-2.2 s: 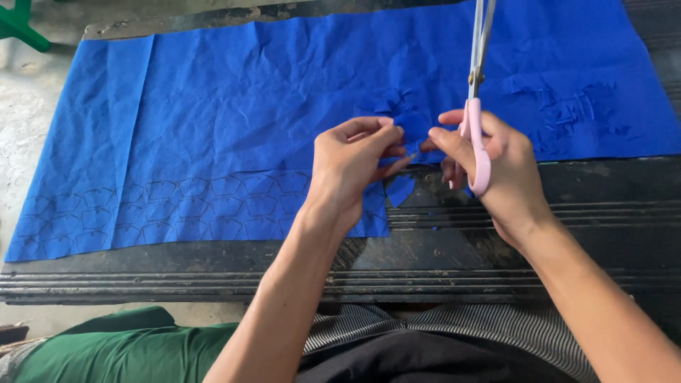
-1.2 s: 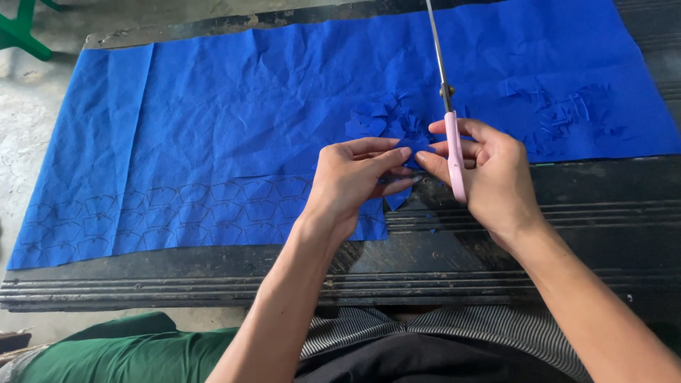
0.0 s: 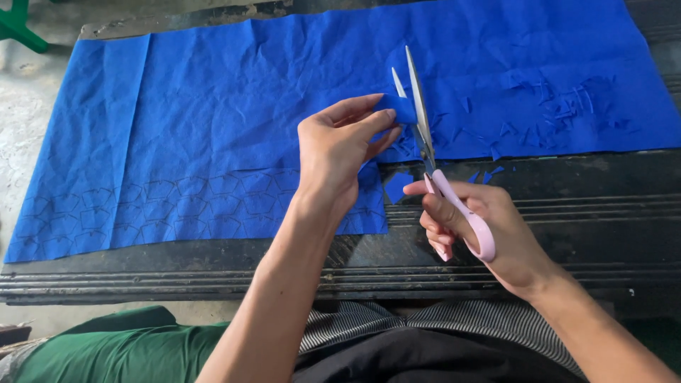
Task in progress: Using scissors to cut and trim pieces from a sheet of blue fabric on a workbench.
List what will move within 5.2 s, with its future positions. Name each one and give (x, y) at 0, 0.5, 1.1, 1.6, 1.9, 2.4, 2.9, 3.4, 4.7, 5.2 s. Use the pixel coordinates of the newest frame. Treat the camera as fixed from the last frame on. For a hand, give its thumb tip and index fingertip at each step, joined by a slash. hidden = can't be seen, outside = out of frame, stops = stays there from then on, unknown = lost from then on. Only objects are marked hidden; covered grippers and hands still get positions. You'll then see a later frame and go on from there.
left hand: (395, 112)/(386, 98) (401, 110)/(394, 103) (397, 105)/(376, 105) (401, 110)/(382, 107) (399, 111)/(380, 110) (397, 111)/(378, 110) (397, 108)/(377, 106) (399, 109)/(379, 109) (397, 113)/(376, 111) (395, 116)/(375, 114)
right hand: (425, 198)/(403, 194) (427, 190)/(398, 188) (425, 194)/(396, 192) (426, 189)/(400, 191) (425, 189)/(399, 192) (426, 190)/(400, 191) (432, 192)/(399, 192) (431, 191)/(398, 194) (429, 203)/(411, 211) (430, 200)/(414, 205)

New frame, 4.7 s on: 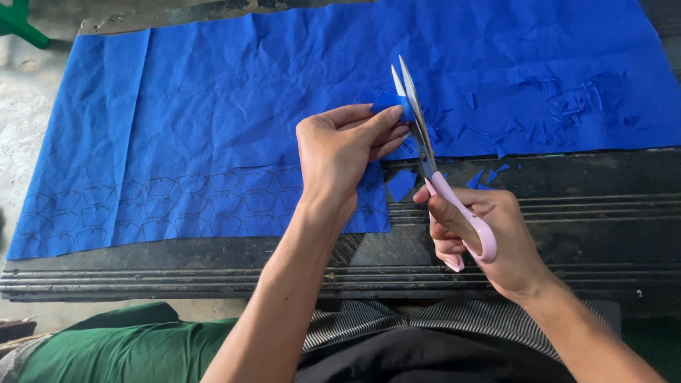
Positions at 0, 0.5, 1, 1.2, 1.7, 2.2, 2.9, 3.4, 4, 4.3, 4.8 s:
pink-handled scissors: (428, 162) (434, 159) (464, 139) (461, 143) (465, 139) (463, 138) (433, 144) (430, 145) stops
small blue fabric piece: (392, 106) (389, 108) (382, 104) (386, 93) (376, 107) hidden hidden hidden hidden hidden hidden
blue fabric patch with traced outline: hidden hidden (357, 162) (357, 162) (357, 162) (361, 111) (398, 67) (414, 79) (413, 85) stops
left hand: (402, 108)/(380, 106) (400, 111)/(379, 109) (368, 101)/(378, 107) (375, 87)/(377, 84) (351, 146)/(318, 150) (368, 111)/(331, 127) (396, 80)/(385, 72) (412, 94)/(396, 93) (410, 97)/(398, 97) stops
right hand: (434, 200)/(416, 208) (435, 197)/(418, 202) (436, 198)/(443, 173) (434, 203)/(442, 173) (440, 189)/(443, 171) (439, 187)/(440, 171) (431, 182)/(401, 183) (431, 184)/(398, 183) (430, 186)/(398, 185) (434, 186)/(403, 187) (429, 188)/(407, 196)

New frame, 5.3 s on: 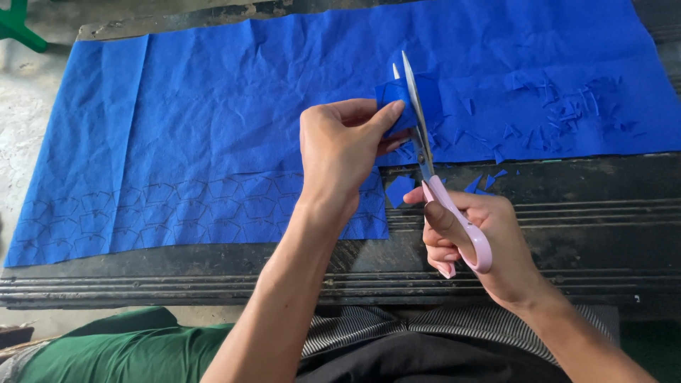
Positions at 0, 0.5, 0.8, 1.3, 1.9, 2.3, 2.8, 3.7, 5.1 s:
pink-handled scissors: (425, 164) (425, 165) (424, 166) (423, 169) (421, 171) (418, 179) (409, 207) (437, 117) (422, 152)
blue fabric patch with traced outline: (405, 104) (406, 109) (404, 110) (403, 117) (400, 118) (391, 126) (378, 167) (399, 162) (390, 98)
left hand: (404, 101)/(368, 139) (405, 106)/(364, 145) (404, 107)/(362, 142) (404, 107)/(360, 147) (402, 112)/(405, 128) (397, 119)/(379, 151) (382, 158)/(380, 169) (414, 171)/(418, 170) (406, 102)/(406, 109)
right hand: (429, 202)/(404, 206) (427, 206)/(410, 212) (425, 207)/(412, 215) (423, 211)/(406, 213) (418, 214)/(411, 221) (412, 217)/(412, 229) (400, 234)/(431, 264) (418, 160)/(424, 164) (416, 188)/(393, 198)

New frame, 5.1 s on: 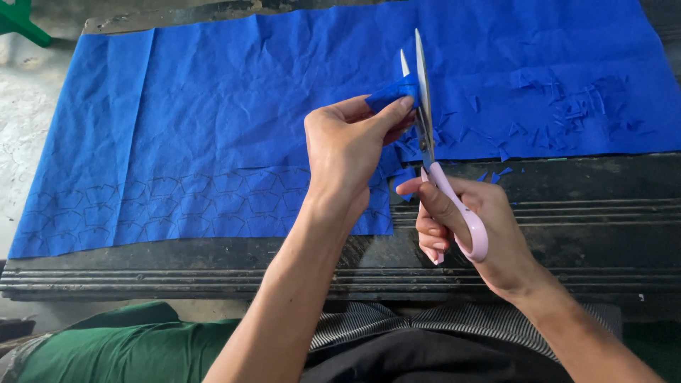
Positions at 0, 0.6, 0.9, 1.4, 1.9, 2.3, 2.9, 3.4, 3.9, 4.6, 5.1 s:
blue fabric patch with traced outline: (395, 95) (398, 95) (396, 97) (396, 97) (383, 113) (382, 113) (389, 95) (394, 97) (396, 98) (399, 97) (399, 89)
left hand: (411, 98)/(411, 106) (417, 100)/(412, 101) (414, 101)/(411, 105) (415, 102)/(411, 103) (399, 120)/(395, 118) (392, 126)/(391, 122) (399, 107)/(393, 112) (403, 104)/(397, 115) (404, 105)/(401, 117) (407, 106)/(405, 120) (406, 99)/(404, 115)
right hand: (420, 184)/(396, 195) (426, 178)/(403, 192) (426, 184)/(406, 197) (418, 186)/(416, 211) (404, 175)/(427, 218) (404, 180)/(414, 213) (410, 183)/(402, 208) (419, 181)/(404, 209) (421, 184)/(406, 212) (428, 180)/(420, 223) (428, 175)/(411, 197)

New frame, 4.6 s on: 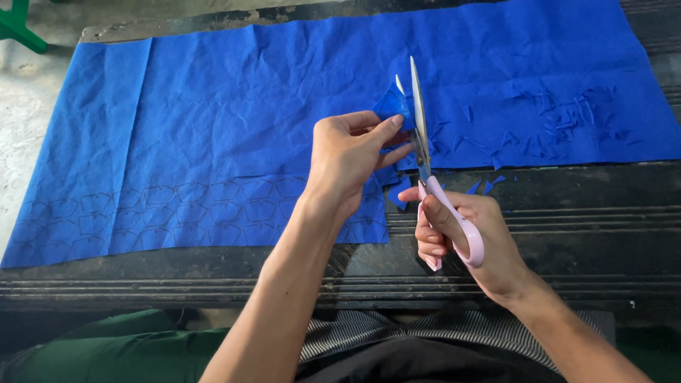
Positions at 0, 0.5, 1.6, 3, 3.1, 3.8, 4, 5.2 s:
blue fabric patch with traced outline: (395, 107) (395, 100) (393, 107) (374, 122) (378, 122) (389, 106) (396, 113) (386, 115)
left hand: (402, 116)/(400, 129) (401, 109)/(400, 125) (402, 116)/(399, 133) (381, 141)/(381, 148) (381, 143)/(384, 144) (394, 111)/(388, 116) (405, 118)/(393, 124) (395, 117)/(390, 124)
right hand: (423, 190)/(416, 231) (423, 184)/(407, 205) (416, 194)/(431, 243) (410, 192)/(414, 211) (409, 197)/(410, 205) (414, 198)/(396, 211) (413, 189)/(400, 220) (406, 188)/(395, 216)

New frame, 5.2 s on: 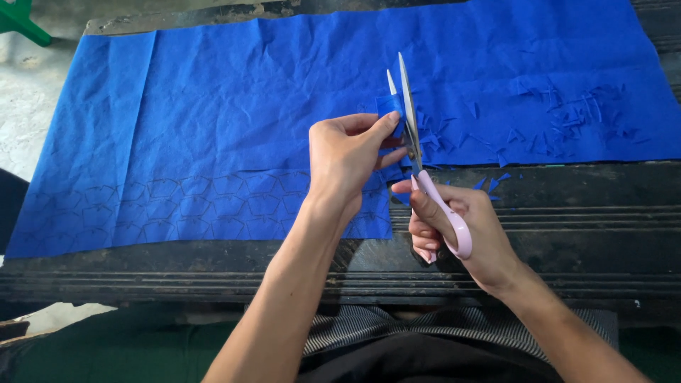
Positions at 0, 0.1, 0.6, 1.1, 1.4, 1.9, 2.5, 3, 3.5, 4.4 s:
blue fabric patch with traced outline: (390, 111) (390, 111) (392, 111) (392, 111) (393, 110) (392, 114) (395, 122) (393, 124) (392, 125) (385, 121)
left hand: (400, 113)/(394, 121) (400, 113)/(392, 120) (404, 112)/(394, 121) (402, 114)/(396, 120) (401, 113)/(398, 120) (398, 110)/(399, 121) (395, 115)/(398, 122) (391, 119)/(394, 125) (393, 121)/(393, 126) (386, 123)/(389, 119)
right hand: (409, 185)/(398, 213) (410, 186)/(396, 205) (414, 184)/(413, 226) (406, 184)/(432, 237) (405, 184)/(434, 236) (406, 186)/(432, 234) (410, 189)/(422, 228) (405, 189)/(434, 237) (403, 190)/(421, 227) (402, 184)/(419, 223)

